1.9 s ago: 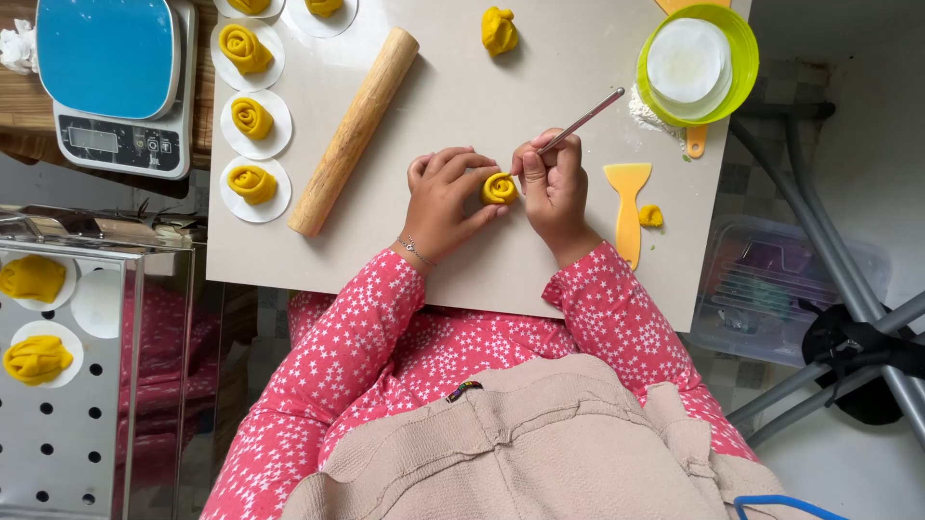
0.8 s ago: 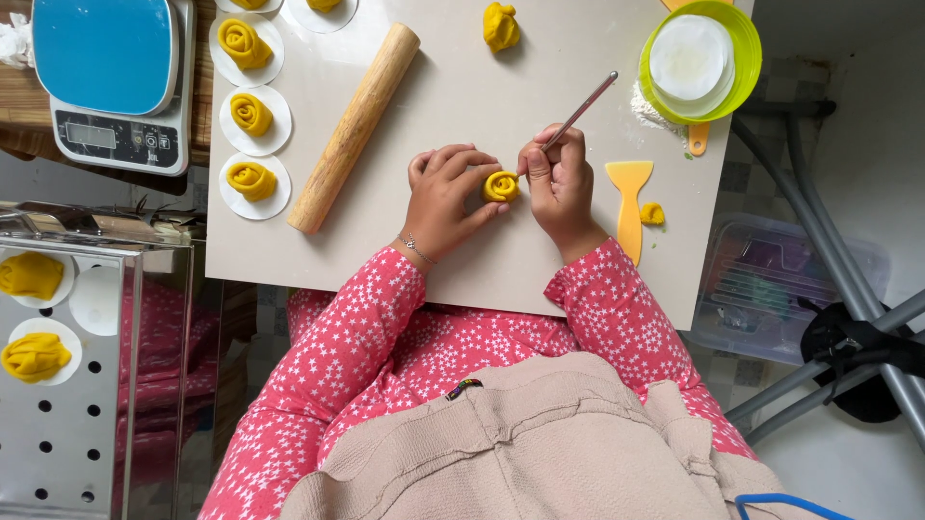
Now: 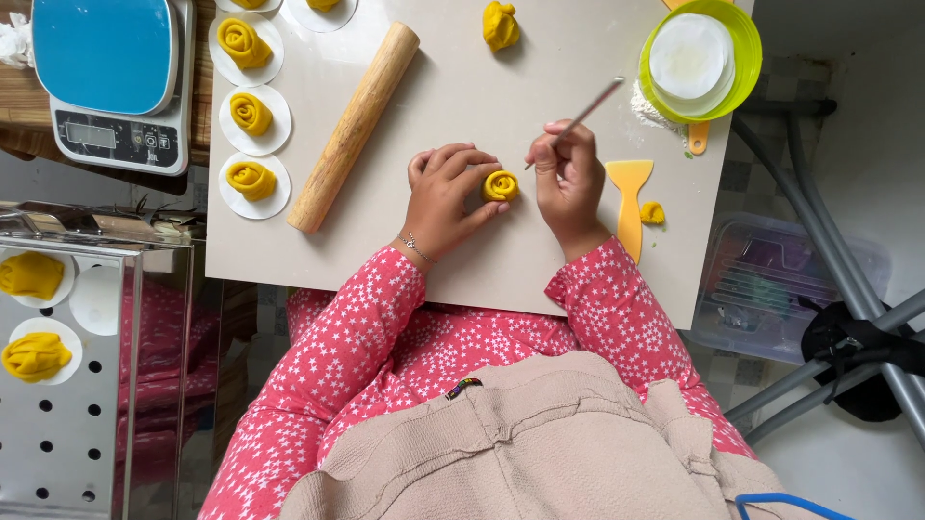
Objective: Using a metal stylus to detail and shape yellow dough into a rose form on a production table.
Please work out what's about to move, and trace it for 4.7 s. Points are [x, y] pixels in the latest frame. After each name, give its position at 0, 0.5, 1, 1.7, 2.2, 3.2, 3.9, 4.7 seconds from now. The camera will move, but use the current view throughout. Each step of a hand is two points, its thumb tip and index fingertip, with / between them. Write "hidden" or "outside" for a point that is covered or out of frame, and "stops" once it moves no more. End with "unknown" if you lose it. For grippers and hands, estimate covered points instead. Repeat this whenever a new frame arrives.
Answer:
metal stylus: [572, 126] [529, 135] [516, 135] [521, 132] [526, 130] [537, 121] [548, 117] [536, 114]
right hand: [545, 143]/[550, 130] [514, 160]/[514, 144] [506, 161]/[510, 145] [511, 156]/[513, 155] [516, 156]/[520, 160] [524, 142]/[527, 144] [524, 146]/[529, 153] [522, 139]/[521, 150]

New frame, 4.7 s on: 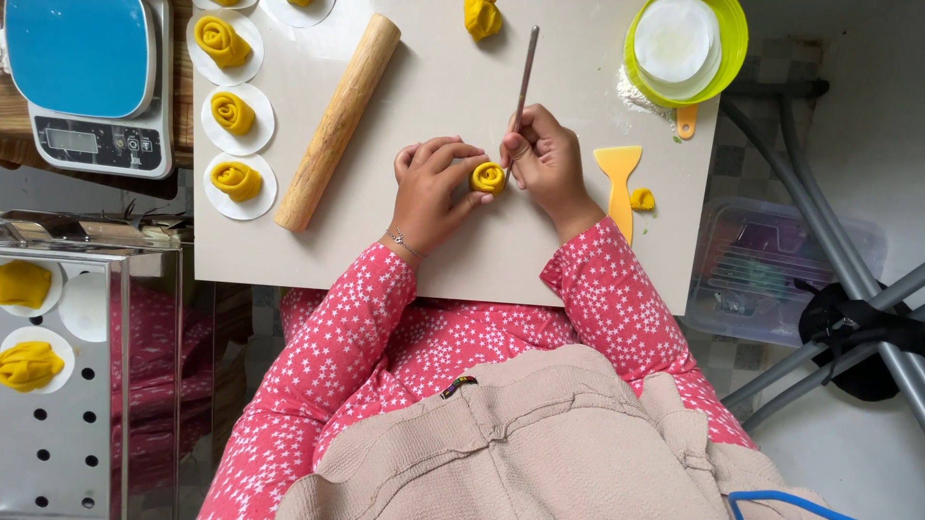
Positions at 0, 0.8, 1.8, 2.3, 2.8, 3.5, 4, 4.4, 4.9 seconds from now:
metal stylus: [520, 104] [520, 103] [519, 109] [547, 102] [543, 103] [556, 144] [558, 138] [565, 136] [567, 133]
right hand: [508, 130]/[508, 141] [508, 133]/[508, 143] [518, 125]/[510, 144] [536, 115]/[524, 138] [524, 121]/[520, 126] [523, 153]/[546, 142] [522, 146]/[545, 138] [534, 138]/[558, 132] [536, 136]/[560, 130]

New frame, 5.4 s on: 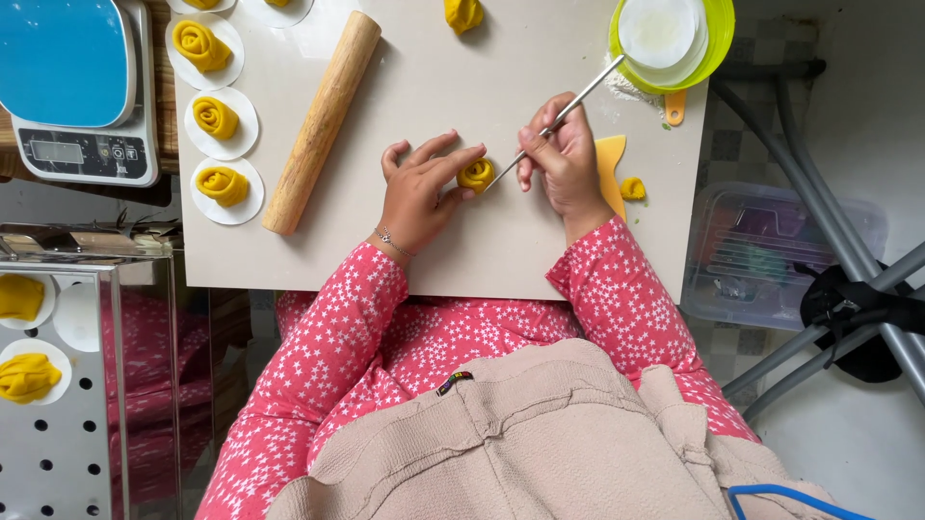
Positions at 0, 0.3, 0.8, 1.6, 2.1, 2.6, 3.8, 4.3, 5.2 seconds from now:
metal stylus: [554, 124] [573, 114] [561, 118] [564, 115] [546, 120] [549, 115] [555, 109] [565, 106] [550, 112]
right hand: [522, 129]/[548, 123] [541, 113]/[567, 115] [527, 123]/[556, 119] [532, 117]/[557, 116] [514, 128]/[540, 123] [518, 120]/[541, 115] [522, 114]/[545, 112] [532, 111]/[554, 111] [515, 126]/[539, 120]

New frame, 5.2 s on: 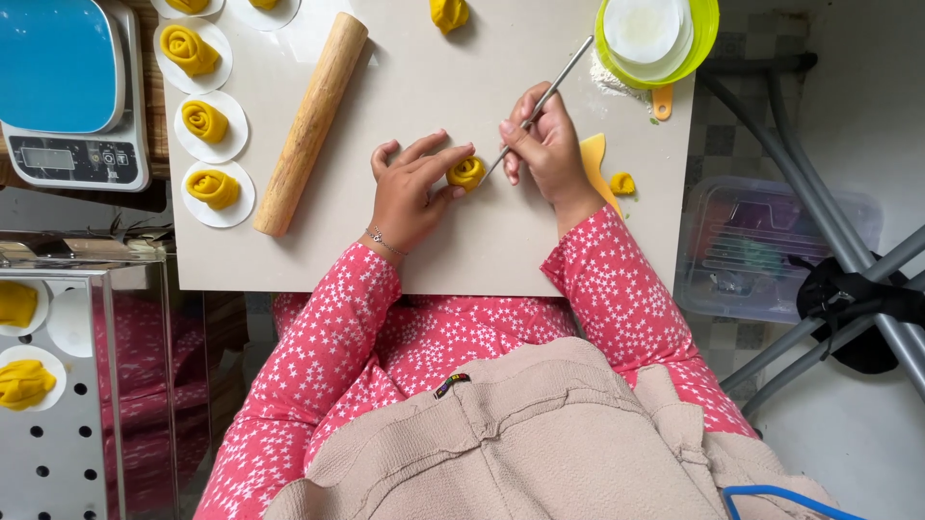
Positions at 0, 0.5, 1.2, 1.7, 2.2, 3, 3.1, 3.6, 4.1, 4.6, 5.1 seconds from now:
metal stylus: [538, 108] [540, 100] [520, 156] [547, 127] [490, 118] [469, 145] [467, 147] [530, 91] [491, 112] [496, 93] [499, 95]
right hand: [503, 123]/[527, 117] [503, 115]/[529, 111] [487, 148]/[499, 163] [524, 132]/[523, 118] [474, 142]/[480, 140] [463, 161]/[467, 160] [460, 161]/[467, 162] [498, 117]/[518, 121] [467, 147]/[485, 145] [477, 126]/[488, 126] [483, 126]/[484, 125]

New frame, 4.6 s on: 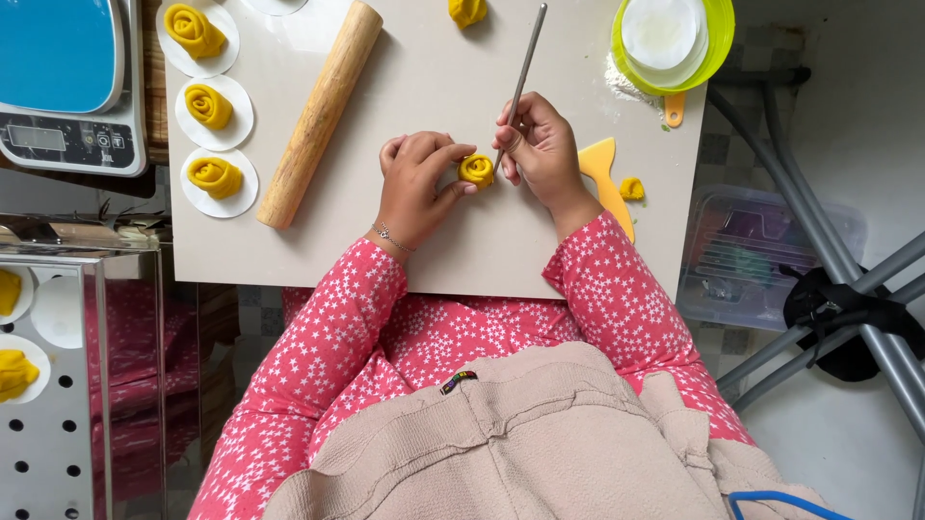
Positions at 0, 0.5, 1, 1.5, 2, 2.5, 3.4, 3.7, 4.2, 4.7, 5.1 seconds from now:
metal stylus: [517, 92] [520, 94] [511, 94] [508, 101] [555, 100] [543, 103] [553, 102] [560, 105] [558, 107] [566, 98] [565, 97]
right hand: [497, 125]/[507, 126] [502, 125]/[502, 125] [498, 125]/[494, 126] [492, 133]/[490, 133] [525, 123]/[527, 125] [510, 132]/[516, 129] [527, 127]/[529, 125] [529, 134]/[527, 132] [525, 133]/[522, 130] [533, 123]/[529, 120] [535, 121]/[533, 118]

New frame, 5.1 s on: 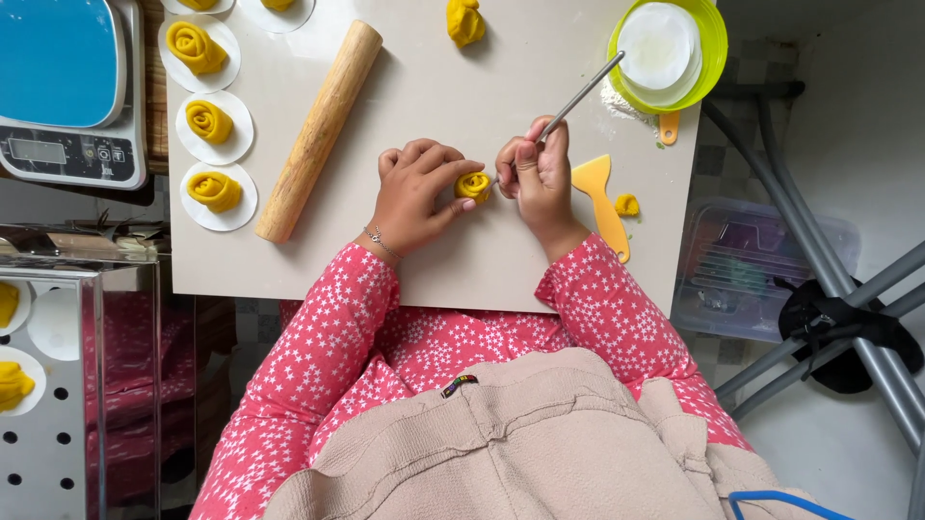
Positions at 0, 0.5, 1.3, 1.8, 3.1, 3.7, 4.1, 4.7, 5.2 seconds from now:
metal stylus: [559, 117] [546, 112] [546, 106] [543, 107] [546, 108] [540, 110] [552, 112] [542, 103] [541, 112]

